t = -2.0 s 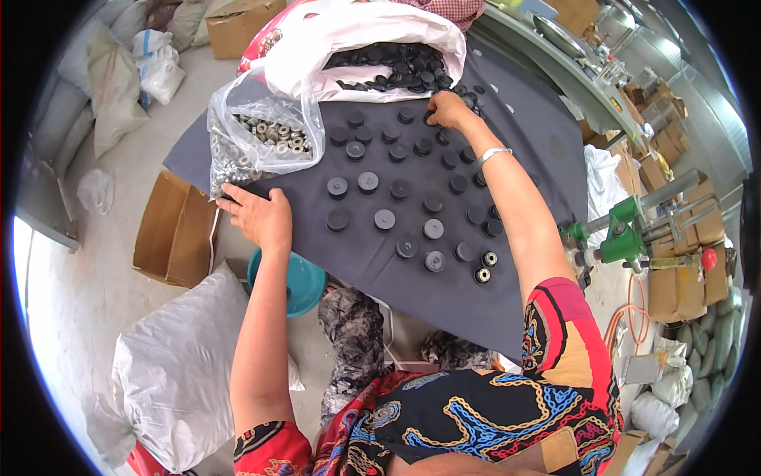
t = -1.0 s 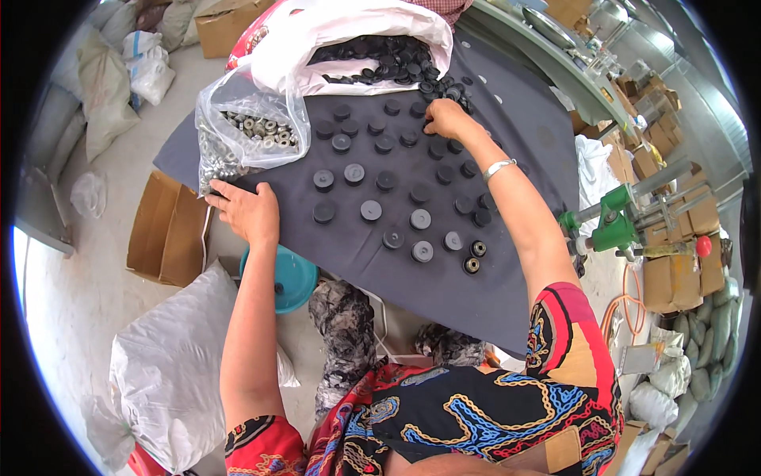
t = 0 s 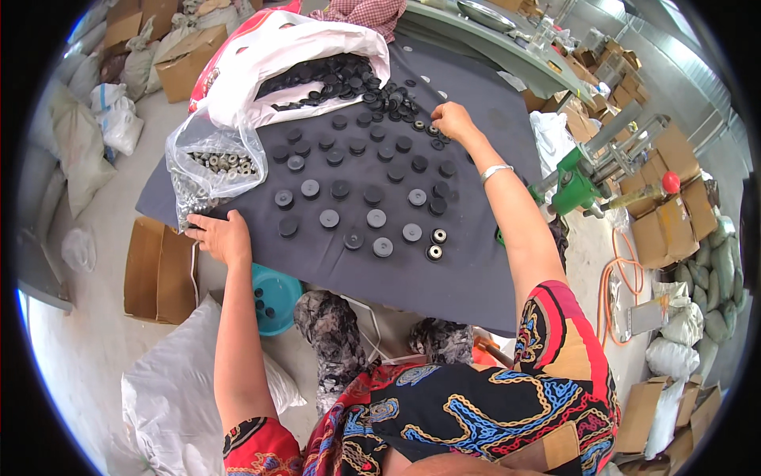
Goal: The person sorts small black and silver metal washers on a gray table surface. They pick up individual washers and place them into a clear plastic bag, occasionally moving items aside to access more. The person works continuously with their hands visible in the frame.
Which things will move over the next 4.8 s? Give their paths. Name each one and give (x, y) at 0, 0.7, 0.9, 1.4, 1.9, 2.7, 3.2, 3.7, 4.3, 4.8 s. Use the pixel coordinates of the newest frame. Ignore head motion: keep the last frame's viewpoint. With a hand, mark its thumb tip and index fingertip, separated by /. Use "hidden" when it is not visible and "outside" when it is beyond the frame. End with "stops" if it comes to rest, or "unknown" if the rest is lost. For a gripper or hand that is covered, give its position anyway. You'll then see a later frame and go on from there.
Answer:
black round cap: hidden (444, 137) (442, 138) (443, 133) (429, 127) (431, 134) stops
black round cap: (438, 144) (438, 144) (438, 144) hidden hidden hidden (447, 143) (437, 125) (415, 122) (411, 128)
right hand: (433, 125)/(433, 118) (443, 146)/(444, 139) (448, 157)/(449, 148) (443, 145)/(442, 134) (431, 131)/(431, 123) (442, 147)/(448, 140) (446, 149)/(449, 140) (437, 137)/(437, 122) (416, 132)/(415, 116) (415, 137)/(414, 122)

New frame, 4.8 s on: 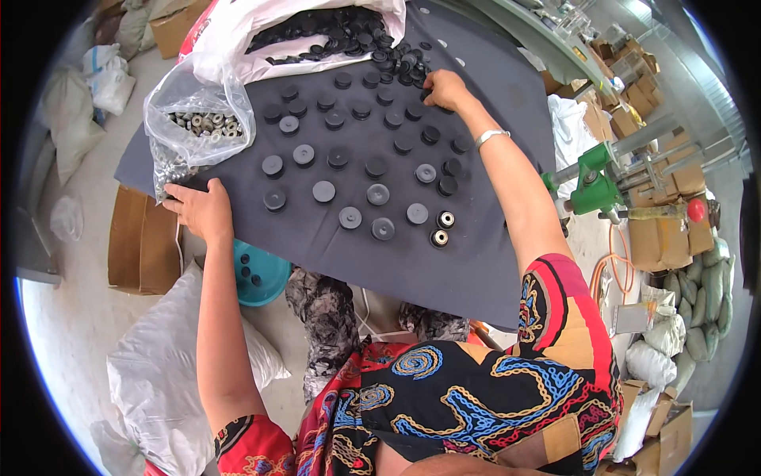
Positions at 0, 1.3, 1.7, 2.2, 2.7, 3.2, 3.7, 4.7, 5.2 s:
black round cap: hidden hidden hidden hidden (483, 243) (486, 245) (446, 235) stops
right hand: (427, 103)/(427, 87) (422, 72)/(421, 71) (438, 67)/(435, 63) (473, 149)/(472, 135) (483, 231)/(493, 212) (478, 248)/(485, 231) (440, 239)/(441, 221) (460, 214)/(452, 205) (474, 229)/(479, 211)

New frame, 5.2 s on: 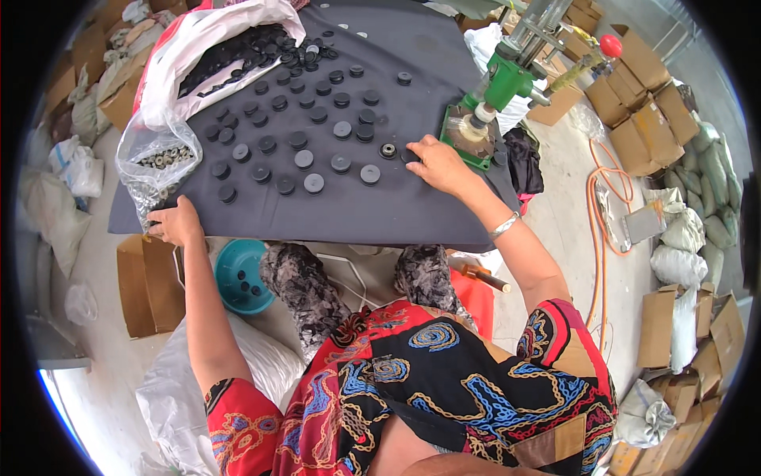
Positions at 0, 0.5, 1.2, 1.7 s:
black round cap: (409, 155) (392, 147) stops
left hand: (180, 198)/(146, 220) (179, 200)/(145, 221) (182, 199)/(148, 218) (181, 199)/(153, 199)
right hand: (411, 166)/(410, 149) (392, 155)/(388, 139) (395, 159)/(389, 143) (502, 158)/(502, 143)

